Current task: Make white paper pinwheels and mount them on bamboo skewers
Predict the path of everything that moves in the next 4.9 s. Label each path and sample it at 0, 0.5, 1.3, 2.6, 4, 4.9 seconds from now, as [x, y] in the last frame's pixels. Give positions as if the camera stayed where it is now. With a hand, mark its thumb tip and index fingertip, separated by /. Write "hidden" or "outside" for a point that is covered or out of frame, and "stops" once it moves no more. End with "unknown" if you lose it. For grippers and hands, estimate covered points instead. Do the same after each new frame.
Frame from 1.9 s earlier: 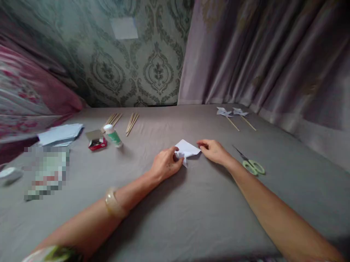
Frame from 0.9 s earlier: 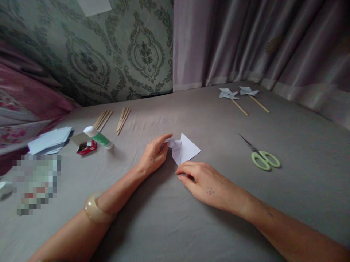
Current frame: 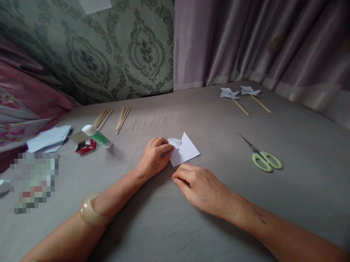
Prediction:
green and white glue stick: [97, 136] [97, 136] [97, 136] [99, 132] [186, 138] [173, 141]
left hand: [172, 149]/[175, 149] [155, 134]/[157, 136] [104, 144]/[103, 145] [109, 134]/[105, 135] [172, 155]/[176, 154] [172, 156]/[175, 155]
right hand: [175, 179]/[173, 185] [173, 180]/[173, 184] [171, 183]/[182, 190] [191, 146]/[189, 149] [183, 136]/[187, 125] [171, 142]/[166, 131]

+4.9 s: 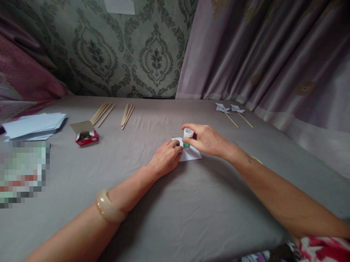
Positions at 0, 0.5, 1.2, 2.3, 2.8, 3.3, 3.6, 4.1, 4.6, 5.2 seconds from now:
white folded paper pinwheel: [186, 151] [186, 152] [186, 152] [190, 152] [186, 144] [186, 148] stops
green and white glue stick: [188, 138] [187, 138] [188, 140] [161, 112] [116, 135] stops
right hand: [185, 140]/[180, 130] [184, 138]/[176, 129] [187, 139]/[176, 129] [156, 124]/[156, 118] [117, 146]/[116, 139] [132, 134]/[132, 125] [186, 142]/[185, 141] [185, 162]/[183, 158] [189, 161]/[187, 165] [191, 155]/[188, 158]

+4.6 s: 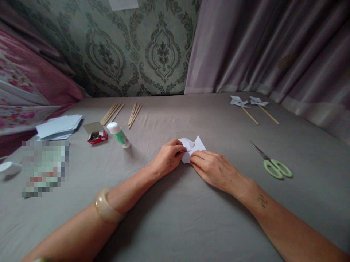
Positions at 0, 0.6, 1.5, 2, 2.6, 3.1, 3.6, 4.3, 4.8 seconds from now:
right hand: [193, 163]/[192, 167] [196, 156]/[193, 159] [197, 152]/[195, 151] [197, 151]/[193, 151] [196, 152]/[190, 150] [195, 152]/[189, 150] [196, 153]/[189, 151] [194, 149]/[193, 155] [196, 151]/[194, 154]

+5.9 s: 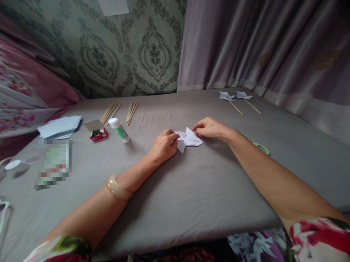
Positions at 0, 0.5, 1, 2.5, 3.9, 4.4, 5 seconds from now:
white folded paper pinwheel: [188, 139] [188, 139] [186, 140] [181, 143] [182, 141] [183, 146] [183, 144]
green and white glue stick: [119, 130] [119, 130] [119, 130] [119, 130] [119, 130] [119, 130] [131, 113]
left hand: [177, 139]/[181, 138] [182, 148]/[184, 146] [175, 143]/[181, 143] [167, 139]/[174, 142] [177, 144]/[181, 144] [173, 141]/[178, 137] [173, 139]/[178, 137]
right hand: [198, 133]/[191, 133] [197, 137]/[196, 137] [196, 146]/[191, 142] [189, 151]/[189, 154] [186, 153]/[184, 154] [148, 128]/[146, 127] [136, 124]/[136, 123]

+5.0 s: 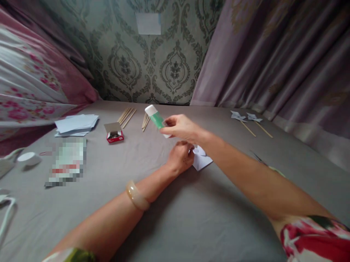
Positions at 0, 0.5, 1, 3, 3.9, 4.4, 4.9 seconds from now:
green and white glue stick: [157, 121] [214, 142] [205, 145] [202, 142] [150, 120] [134, 134] [134, 131]
left hand: [190, 152]/[195, 150] [186, 146]/[189, 146] [193, 154]/[195, 155] [192, 156]/[195, 157] [192, 155]/[195, 151] unknown
right hand: [161, 133]/[159, 131] [216, 145]/[213, 138] [208, 146]/[197, 139] [205, 141]/[192, 138] [145, 133]/[145, 133] [134, 145]/[135, 140] [156, 135]/[153, 128]

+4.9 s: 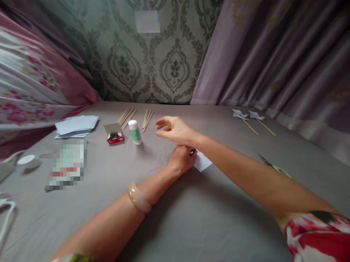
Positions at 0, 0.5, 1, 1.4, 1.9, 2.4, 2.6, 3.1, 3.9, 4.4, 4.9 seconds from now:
right hand: [157, 135]/[154, 128] [209, 171]/[205, 166] [207, 168]/[205, 170] [208, 161]/[205, 165] [207, 157]/[204, 158] [206, 157]/[202, 159] [205, 157]/[201, 159] [205, 157]/[200, 158] [205, 158]/[198, 159] [205, 158]/[198, 159] [207, 157]/[199, 158]

